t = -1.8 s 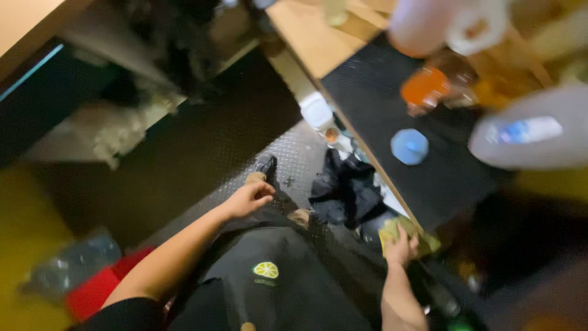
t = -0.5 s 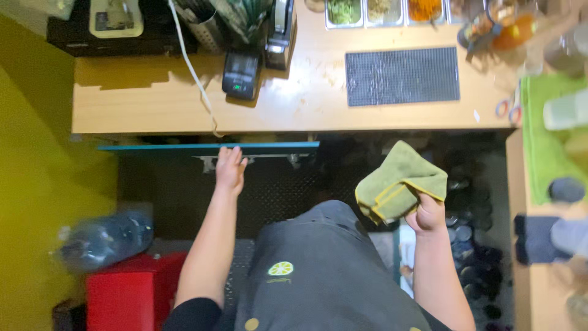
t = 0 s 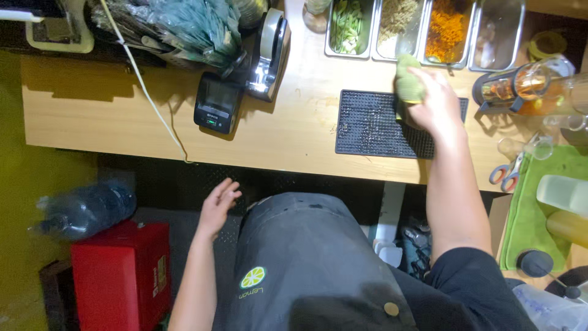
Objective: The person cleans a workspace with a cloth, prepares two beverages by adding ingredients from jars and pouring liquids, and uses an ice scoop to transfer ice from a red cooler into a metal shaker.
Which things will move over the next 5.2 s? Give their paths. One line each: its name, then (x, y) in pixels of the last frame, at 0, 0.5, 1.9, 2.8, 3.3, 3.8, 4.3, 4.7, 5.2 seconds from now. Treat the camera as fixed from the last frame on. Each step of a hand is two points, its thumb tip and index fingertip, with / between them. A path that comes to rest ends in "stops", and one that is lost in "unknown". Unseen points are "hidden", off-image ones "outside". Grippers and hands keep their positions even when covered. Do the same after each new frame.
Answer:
green cloth with yellow trim: (409, 85) (332, 85) (441, 164) (420, 259) (310, 272) (283, 288) (474, 155) (336, 165) (361, 69)
small black rubber bar mat: (395, 124) (395, 124) (403, 113) (357, 225) (300, 254) (255, 247) (234, 213) (244, 227) (242, 230)
left hand: (231, 192)/(229, 179) (262, 176)/(271, 164) (351, 95)/(343, 77) (303, 206)/(313, 201) (299, 261)/(297, 244) (243, 244)/(240, 237) (227, 219)/(221, 221) (236, 231)/(232, 235) (236, 240)/(233, 243)
right hand: (408, 96)/(410, 69) (319, 99)/(311, 78) (453, 150)/(467, 133) (417, 245)/(413, 231) (311, 264)/(299, 254) (288, 270)/(277, 253) (469, 151)/(501, 132) (347, 174)/(327, 156) (357, 86)/(355, 52)

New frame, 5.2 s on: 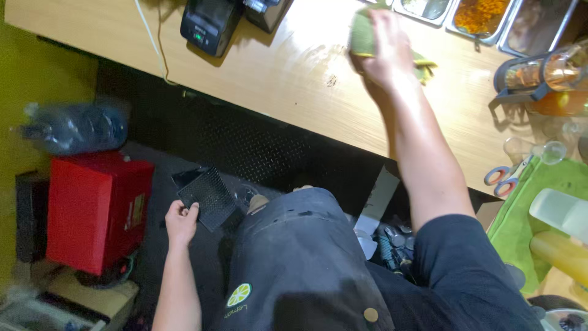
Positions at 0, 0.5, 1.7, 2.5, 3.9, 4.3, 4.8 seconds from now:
green cloth with yellow trim: (372, 41) (341, 145) (308, 128) (467, 81) (330, 98) (259, 198) (301, 232)
small black rubber bar mat: (206, 196) (193, 200) (206, 195) (207, 199) (87, 211) (83, 203) (181, 227)
left hand: (197, 205)/(193, 207) (188, 213)/(185, 216) (192, 195)/(183, 199) (193, 205)/(190, 208) (102, 203)/(90, 206) (94, 194)/(86, 190) (215, 175)/(211, 166)
right hand: (363, 62)/(371, 18) (349, 139)/(344, 120) (306, 136)/(291, 125) (464, 95)/(463, 69) (316, 119)/(321, 105) (244, 183)/(239, 176) (300, 220)/(305, 207)

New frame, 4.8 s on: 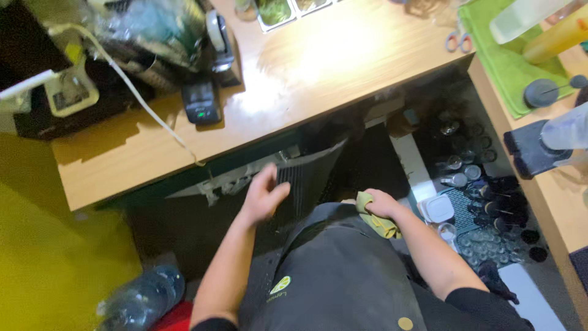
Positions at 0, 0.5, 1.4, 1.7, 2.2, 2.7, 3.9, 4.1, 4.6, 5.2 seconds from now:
green cloth with yellow trim: (375, 216) (433, 183) (456, 83) (427, 122) (448, 211) (507, 302) hidden hidden hidden hidden
small black rubber bar mat: (303, 184) (356, 69) (336, 64) stops
left hand: (288, 187)/(280, 184) (331, 63)/(323, 57) (320, 65)/(309, 52) (368, 95)/(367, 87) (406, 191)/(406, 178) (446, 233)/(448, 225) (396, 218)/(382, 219) (393, 209)/(380, 207) (321, 189)/(322, 183) outside
right hand: (366, 206)/(361, 197) (427, 171)/(423, 168) (448, 81)/(445, 71) (435, 117)/(429, 112) (457, 211)/(461, 199) (529, 314)/(520, 305) outside outside outside outside

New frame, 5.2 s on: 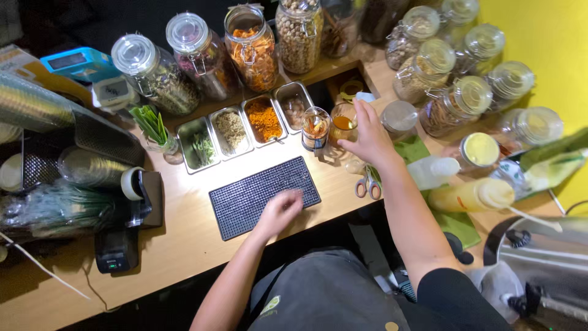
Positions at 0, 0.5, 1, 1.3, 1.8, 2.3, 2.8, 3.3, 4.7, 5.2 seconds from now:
small glass French press with dried herbs: (315, 129) (312, 127) (219, 200) (202, 230) (357, 315) stops
tall glass of orange drink: (344, 124) (342, 118) (271, 189) (256, 211) (397, 301) stops
left hand: (302, 204)/(301, 201) (313, 154)/(316, 154) (235, 223)/(241, 223) (220, 244)/(224, 235) (304, 309)/(312, 305) outside outside (536, 312)/(559, 292) outside outside
right hand: (339, 142)/(356, 98) (335, 135)/(346, 96) (271, 208)/(278, 168) (255, 226)/(266, 185) (303, 321)/(306, 298) outside outside outside outside unknown

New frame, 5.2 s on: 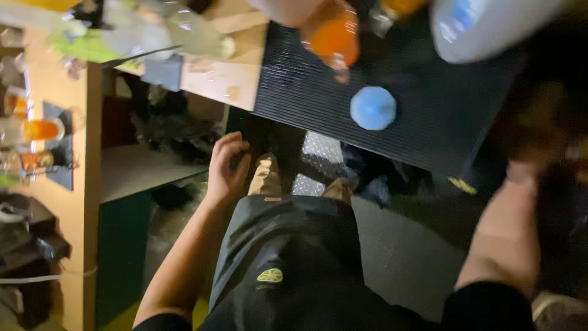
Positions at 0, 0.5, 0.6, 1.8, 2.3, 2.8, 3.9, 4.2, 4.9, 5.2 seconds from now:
green cloth with yellow trim: (508, 196) (487, 268) (461, 270) (261, 101) (267, 163) (284, 183) (365, 265) (383, 227) (482, 184) hidden
glass of pale liquid with bar spoon: (198, 35) (198, 35) (198, 35) (123, 175) (142, 172) (209, 121) (224, 157) stops
left hand: (248, 158)/(244, 146) (254, 119)/(225, 89) (260, 111)/(222, 76) (180, 200)/(173, 161) (180, 197)/(178, 156) (237, 145)/(222, 100) (126, 51)/(126, 35) (114, 56)/(107, 46) unknown

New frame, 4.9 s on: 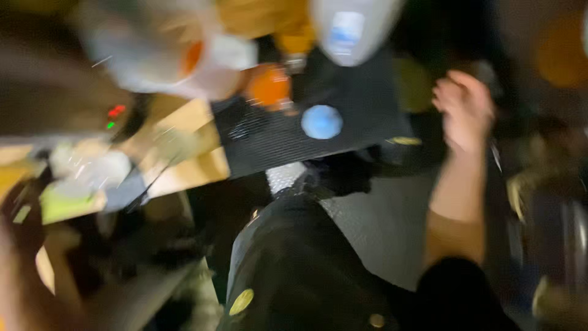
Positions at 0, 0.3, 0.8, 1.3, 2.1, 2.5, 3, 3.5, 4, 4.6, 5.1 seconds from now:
small translucent measuring jug: (96, 170) (96, 170) (96, 170) (130, 212) (85, 326) outside outside outside outside outside outside
right hand: (449, 92)/(453, 81) (375, 266)/(364, 260) (184, 222)/(174, 205) (168, 206)/(172, 202) (125, 302)/(126, 295) outside outside outside outside outside outside

